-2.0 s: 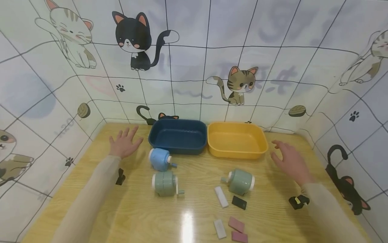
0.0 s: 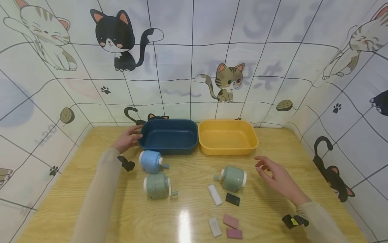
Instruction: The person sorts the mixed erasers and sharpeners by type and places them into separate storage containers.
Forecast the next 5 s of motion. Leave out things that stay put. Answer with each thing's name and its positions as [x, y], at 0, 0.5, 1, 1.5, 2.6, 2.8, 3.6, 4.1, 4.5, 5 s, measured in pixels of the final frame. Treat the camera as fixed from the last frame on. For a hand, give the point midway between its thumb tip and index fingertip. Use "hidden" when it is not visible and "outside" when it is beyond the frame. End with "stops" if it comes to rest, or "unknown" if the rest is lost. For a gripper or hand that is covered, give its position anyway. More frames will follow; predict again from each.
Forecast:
green pencil sharpener: [233, 179] [233, 179] [233, 179] [233, 179] [233, 177] [233, 177] [229, 174] [223, 167] [215, 163] [208, 157]
right hand: [258, 164] [255, 164] [246, 170] [235, 175] [234, 175] [234, 175] [230, 172] [224, 166] [216, 162] [209, 155]

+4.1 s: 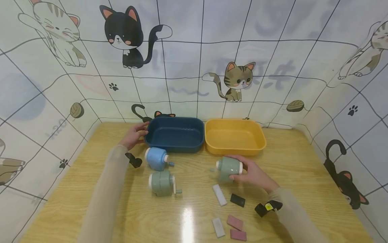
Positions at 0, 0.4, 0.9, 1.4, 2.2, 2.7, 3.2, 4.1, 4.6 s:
green pencil sharpener: [229, 168] [221, 164] [214, 157] [208, 152] [198, 144] [191, 138] [185, 130] [180, 119] [171, 120]
right hand: [230, 167] [222, 162] [215, 155] [208, 149] [199, 141] [193, 135] [187, 126] [183, 115] [173, 117]

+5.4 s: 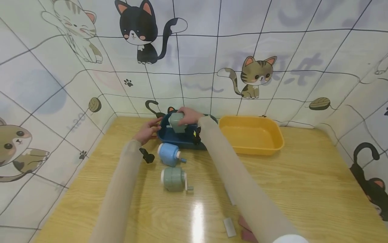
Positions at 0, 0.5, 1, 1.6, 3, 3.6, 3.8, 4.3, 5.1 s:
right hand: [180, 118] [180, 119] [182, 119] [187, 115] [193, 128] [196, 134] [195, 136] [186, 143] [174, 150]

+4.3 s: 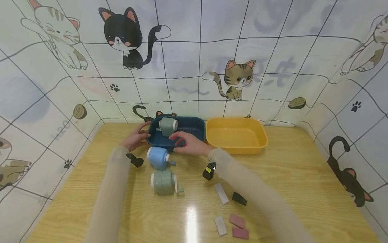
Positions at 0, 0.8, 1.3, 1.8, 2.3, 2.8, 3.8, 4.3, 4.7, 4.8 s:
blue pencil sharpener: [158, 158] [158, 158] [157, 157] [157, 158] [158, 159] [159, 160] [161, 154] [163, 145] [164, 138] [165, 136]
right hand: [174, 145] [163, 152] [160, 155] [159, 158] [160, 159] [161, 161] [164, 151] [166, 142] [167, 134] [167, 132]

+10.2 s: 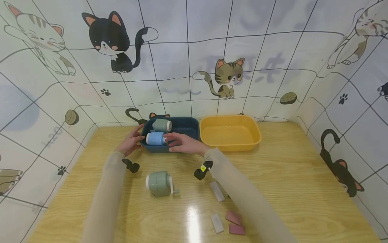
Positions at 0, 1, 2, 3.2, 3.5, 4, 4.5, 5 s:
right hand: [169, 143] [171, 148] [171, 161] [164, 175] [162, 177] [160, 181] stops

